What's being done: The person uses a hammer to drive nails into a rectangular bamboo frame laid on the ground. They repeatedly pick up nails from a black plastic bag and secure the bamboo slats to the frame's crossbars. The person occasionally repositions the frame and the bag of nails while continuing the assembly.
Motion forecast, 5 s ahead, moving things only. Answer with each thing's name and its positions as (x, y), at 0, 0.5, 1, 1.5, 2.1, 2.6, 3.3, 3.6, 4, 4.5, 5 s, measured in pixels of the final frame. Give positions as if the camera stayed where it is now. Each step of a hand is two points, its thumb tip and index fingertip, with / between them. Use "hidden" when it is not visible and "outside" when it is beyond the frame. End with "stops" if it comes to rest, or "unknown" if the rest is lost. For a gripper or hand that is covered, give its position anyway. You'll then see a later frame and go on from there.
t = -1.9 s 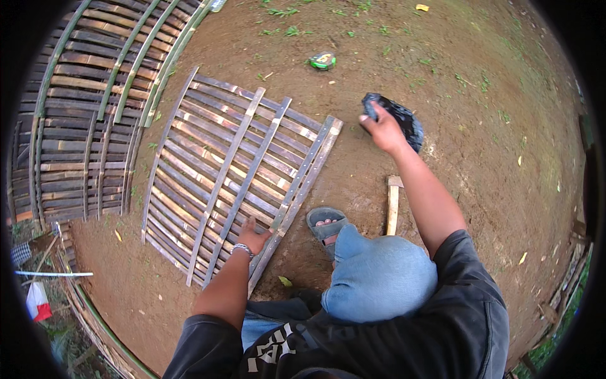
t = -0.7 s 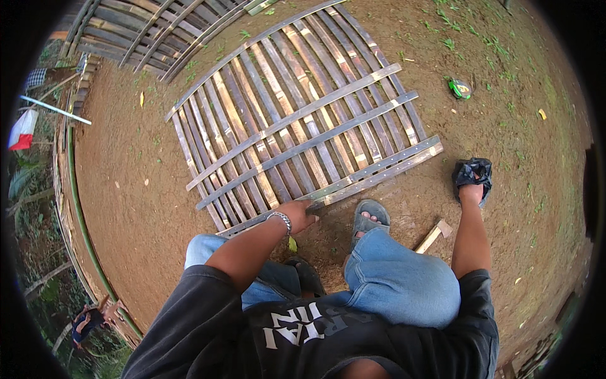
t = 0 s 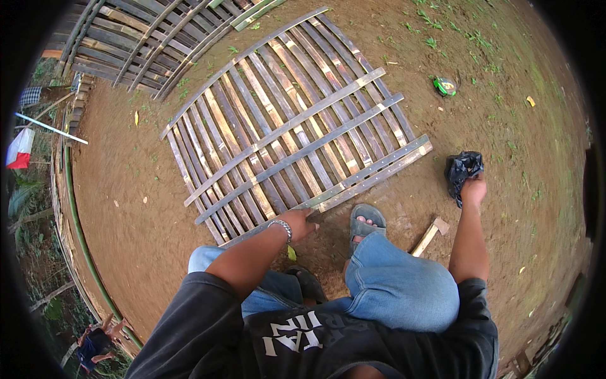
wooden-handled hatchet: (429, 235) (429, 235) (429, 235) (429, 235) (429, 235) (429, 235) (426, 237) (429, 235) (421, 193) (403, 112) (395, 104)
small metal nail: hidden (404, 187) (393, 199) (330, 119) (338, 108) (339, 109) (379, 100) (381, 103) stops
left hand: (318, 228)/(308, 211) (388, 204)/(385, 194) (383, 193)/(381, 191) (322, 125)/(320, 120) (328, 122)/(327, 118) (330, 121)/(329, 117) (373, 109)/(372, 105) (377, 111)/(377, 106) (379, 112)/(379, 108) stops
right hand: (470, 176)/(473, 173) (410, 185)/(408, 184) (388, 199)/(382, 195) (394, 217)/(393, 216) (401, 232)/(403, 233) (410, 258)/(414, 257) (403, 267)/(415, 265) (407, 266)/(415, 266) (394, 247)/(401, 238) (383, 174)/(397, 164) (389, 164)/(400, 150)

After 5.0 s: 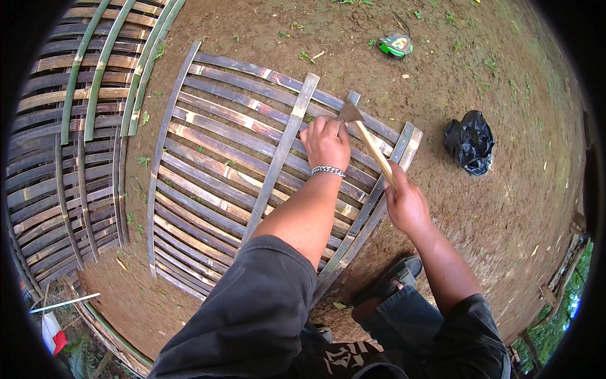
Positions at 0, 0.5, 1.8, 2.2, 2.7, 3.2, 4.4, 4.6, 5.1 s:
wooden-handled hatchet: (371, 145) (376, 139) (373, 139) (383, 140) (399, 145) (385, 144) (403, 108) (376, 144) (395, 124)
left hand: (341, 127)/(339, 125) (342, 126)/(340, 124) (341, 127)/(340, 125) (342, 127)/(340, 126) (331, 131)/(319, 113) (328, 133)/(309, 112) (327, 129)/(308, 106) (331, 131)/(312, 110) (332, 132)/(312, 110)
right hand: (388, 185)/(391, 162) (389, 183)/(394, 158) (390, 184)/(392, 160) (390, 181)/(394, 157) (400, 188)/(407, 162) (391, 184)/(394, 159) (404, 163)/(413, 136) (396, 181)/(401, 158) (400, 178)/(411, 151)

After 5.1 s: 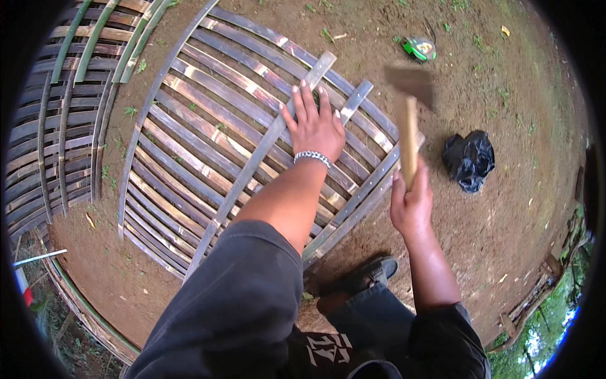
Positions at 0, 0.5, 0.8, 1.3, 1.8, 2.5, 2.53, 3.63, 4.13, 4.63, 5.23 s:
wooden-handled hatchet: (408, 126) (396, 122) (392, 124) (392, 127) (405, 121) (417, 111) (415, 114) (382, 137) (416, 116) (425, 118) (392, 148)
right hand: (397, 180)/(414, 156) (410, 157)/(404, 147) (414, 151)/(406, 147) (414, 155)/(406, 150) (410, 168)/(418, 146) (412, 159)/(422, 136) (411, 161)/(420, 139) (401, 172)/(410, 150) (411, 161)/(423, 142) (401, 165)/(416, 142) (369, 178)/(379, 168)

